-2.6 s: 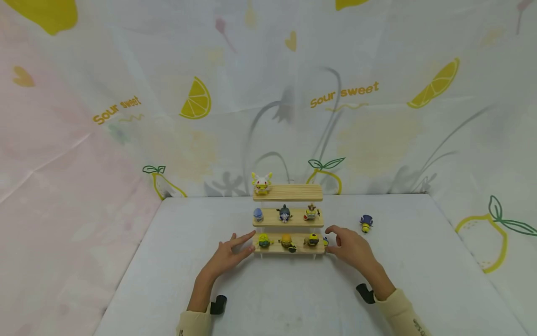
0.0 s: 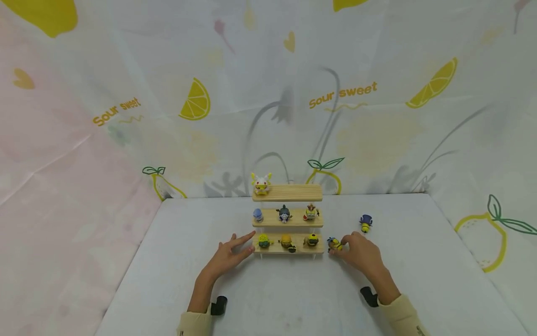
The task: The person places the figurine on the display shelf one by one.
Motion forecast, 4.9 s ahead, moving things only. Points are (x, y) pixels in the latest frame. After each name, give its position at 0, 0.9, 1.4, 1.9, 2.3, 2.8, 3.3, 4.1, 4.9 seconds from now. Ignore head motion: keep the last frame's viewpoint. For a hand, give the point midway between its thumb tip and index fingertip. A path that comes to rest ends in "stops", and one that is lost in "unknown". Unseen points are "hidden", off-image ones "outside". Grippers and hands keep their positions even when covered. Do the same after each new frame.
yellow minion figurine: (335, 244) (338, 239) (343, 225) (340, 210) (332, 200) (316, 188) (303, 186) (287, 185) (282, 187)
right hand: (333, 252) (335, 244) (340, 229) (336, 214) (327, 203) (310, 192) (297, 188) (280, 187) (276, 190)

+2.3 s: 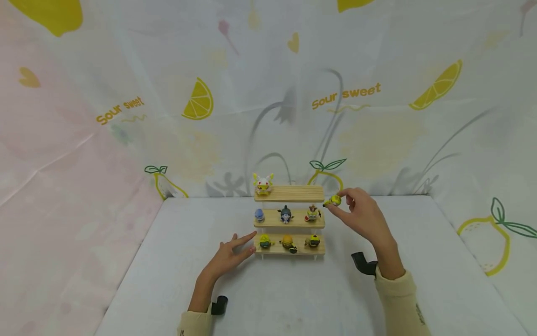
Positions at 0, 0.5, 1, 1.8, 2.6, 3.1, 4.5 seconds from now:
yellow minion figurine: (334, 201) (318, 189) (305, 186) (289, 185) (284, 188) stops
right hand: (329, 204) (312, 192) (299, 188) (282, 188) (278, 190) (288, 190) (330, 206)

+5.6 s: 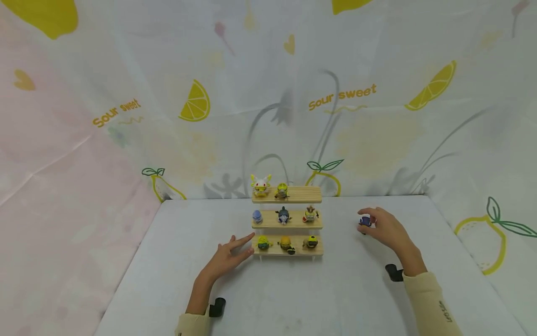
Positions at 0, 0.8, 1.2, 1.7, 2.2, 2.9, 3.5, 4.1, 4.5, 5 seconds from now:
blue-caped minion figurine: (365, 223) (367, 225) (366, 224) (364, 223) (362, 222) (357, 208) (346, 194) (327, 184) (315, 184) (309, 188)
right hand: (355, 223) (362, 231) (361, 232) (363, 226) (362, 222) (357, 206) (345, 192) (325, 182) (313, 181) (307, 186)

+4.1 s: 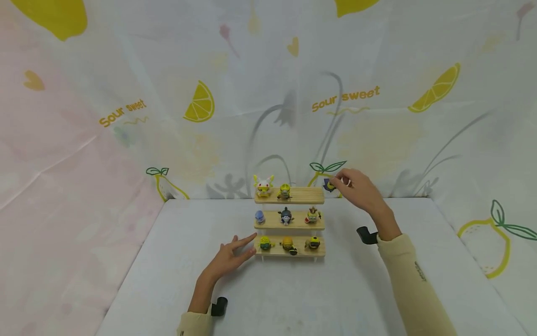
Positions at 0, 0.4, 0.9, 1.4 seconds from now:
blue-caped minion figurine: (330, 185) (318, 185) (312, 189) hidden
right hand: (328, 183) (316, 182) (309, 187) unknown

